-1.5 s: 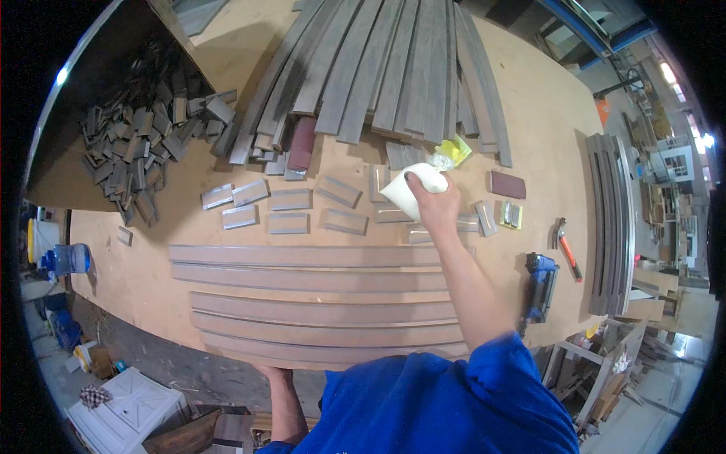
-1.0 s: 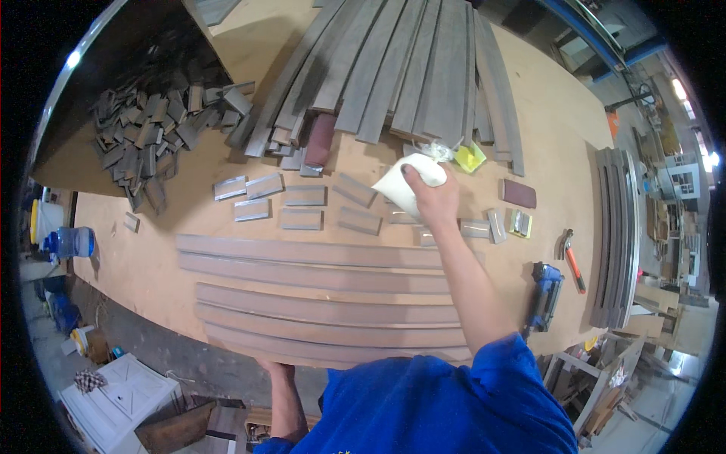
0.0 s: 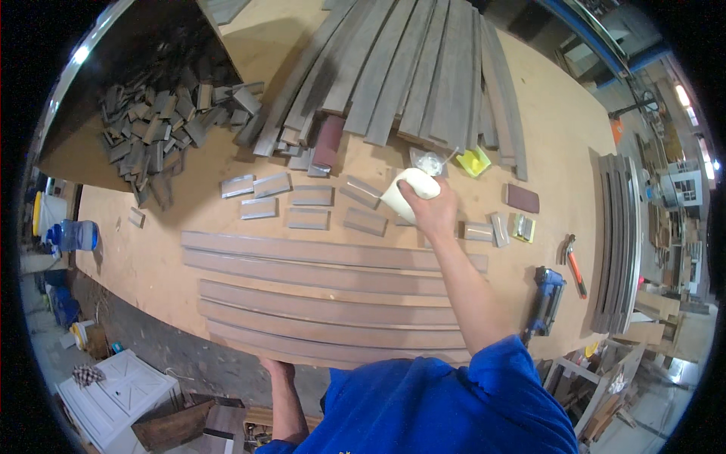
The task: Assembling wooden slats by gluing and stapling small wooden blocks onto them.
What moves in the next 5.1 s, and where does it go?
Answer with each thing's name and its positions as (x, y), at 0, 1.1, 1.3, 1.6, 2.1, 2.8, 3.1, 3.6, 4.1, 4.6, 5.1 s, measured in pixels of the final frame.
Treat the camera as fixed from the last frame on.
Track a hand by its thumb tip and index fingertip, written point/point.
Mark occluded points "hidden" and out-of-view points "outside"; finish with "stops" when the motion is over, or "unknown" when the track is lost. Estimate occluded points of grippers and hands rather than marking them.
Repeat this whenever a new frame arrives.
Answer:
white plastic glue bag: (410, 191) (413, 219) (432, 214) (470, 218) (393, 209) (348, 204) (362, 207) (330, 179) (364, 183) (301, 166) (297, 162)
left hand: (258, 337)/(263, 327) (256, 336)/(262, 325) (254, 337)/(262, 326) (174, 347)/(177, 344) (166, 257)/(151, 259) stops
right hand: (402, 185)/(416, 181) (404, 214)/(419, 207) (442, 197)/(439, 193) (515, 197)/(472, 173) (403, 191)/(406, 181) (337, 197)/(352, 186) (352, 202)/(369, 191) (320, 167)/(336, 161) (355, 169)/(369, 162) (292, 154)/(307, 145) (284, 151)/(303, 141)

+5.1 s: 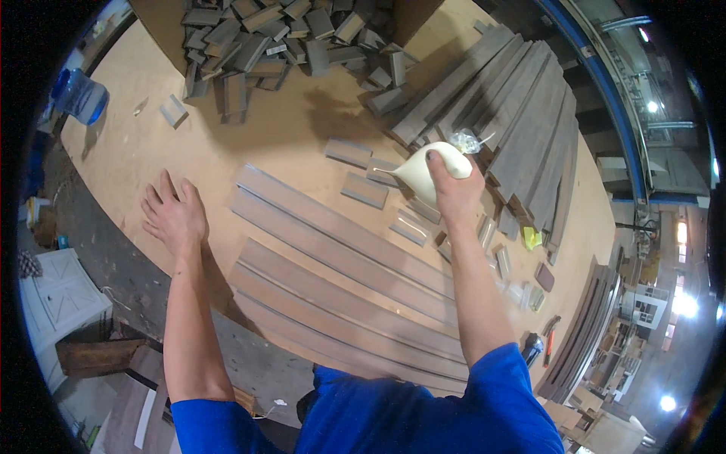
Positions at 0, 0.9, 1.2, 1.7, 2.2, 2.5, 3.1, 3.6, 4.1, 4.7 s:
white plastic glue bag: (430, 169) (393, 177) (420, 191) (406, 156) (384, 142) (405, 153) (481, 312) (492, 372) (519, 319) (535, 253)
right hand: (430, 153)/(441, 151) (388, 165)/(406, 162) (415, 178)/(427, 173) (404, 138)/(415, 135) (380, 123)/(397, 123) (399, 138)/(416, 137) (504, 299)/(484, 284) (507, 369)/(502, 351) (514, 328)/(516, 311) (526, 260)/(534, 248)

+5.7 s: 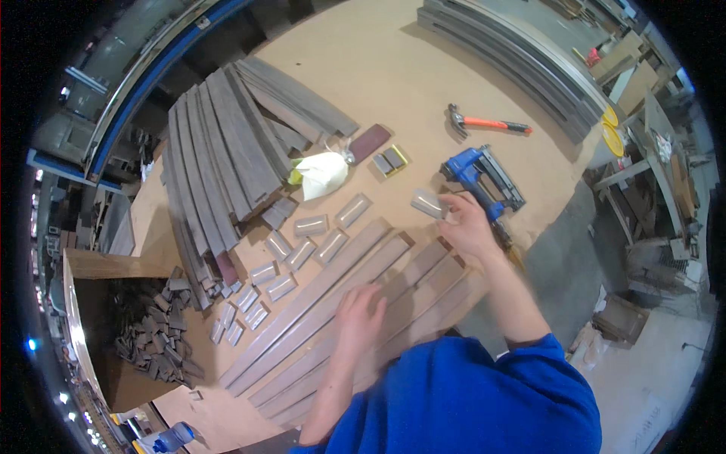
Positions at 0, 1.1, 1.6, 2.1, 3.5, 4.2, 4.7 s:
small wooden block: (429, 204) (482, 252) (476, 257) (459, 292) (453, 301) stops
long curved wooden slat: (386, 354) (386, 354) (366, 361) (364, 375) (361, 370) stops
left hand: (382, 300)/(377, 289) (447, 320)/(448, 294) (437, 328)/(428, 309) (447, 338)/(439, 317) (450, 321)/(443, 299) stops
right hand: (442, 224)/(442, 199) (493, 274)/(497, 249) (496, 273)/(491, 249) (486, 288)/(472, 277) (476, 303)/(468, 287) (475, 312)/(472, 297) (474, 299)/(463, 286)

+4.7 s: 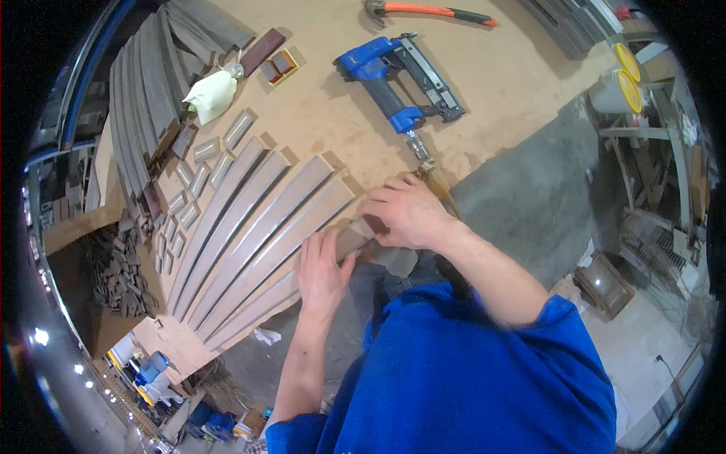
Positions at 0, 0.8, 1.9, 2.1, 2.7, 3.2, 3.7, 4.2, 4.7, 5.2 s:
blue pneumatic staple gun: (398, 81) (398, 81) (441, 195) (407, 230) (397, 226) (407, 239) (406, 237) (371, 242) (373, 243) (376, 253)
long curved wooden slat: (276, 296) (276, 295) (267, 303) stops
left hand: (349, 257)/(336, 230) (347, 258)/(335, 229) (361, 250)/(348, 225) (360, 244)/(349, 221) (357, 245)/(352, 226) (358, 239)/(351, 219) (362, 239)/(353, 218) (360, 247)/(343, 229) stops
right hand: (385, 232)/(367, 215) (380, 266)/(375, 229) (440, 202)/(412, 139) (399, 256)/(380, 210) (387, 247)/(372, 206) (399, 262)/(382, 218) (396, 263)/(380, 215) (363, 265)/(350, 225) (372, 268)/(353, 224) (374, 280)/(354, 233)

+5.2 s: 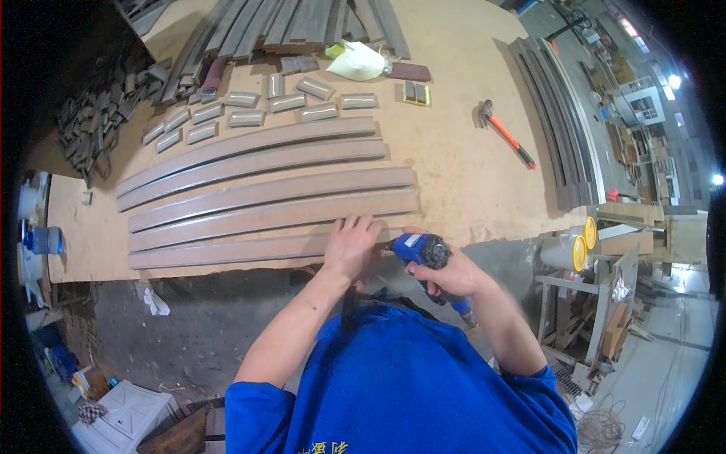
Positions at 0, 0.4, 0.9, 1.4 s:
small wooden block: (386, 238) (393, 238) (404, 236) (404, 236)
blue pneumatic staple gun: (423, 255) (442, 255) (473, 269) (478, 253)
long curved wooden slat: (262, 251) (263, 250) (280, 247) (280, 247)
left hand: (372, 253)/(376, 227) (372, 252)/(375, 228) (379, 219)/(382, 193) (372, 220)/(373, 192)
right hand: (414, 273)/(407, 234) (433, 277)/(429, 233) (460, 283)/(466, 248) (469, 268)/(467, 233)

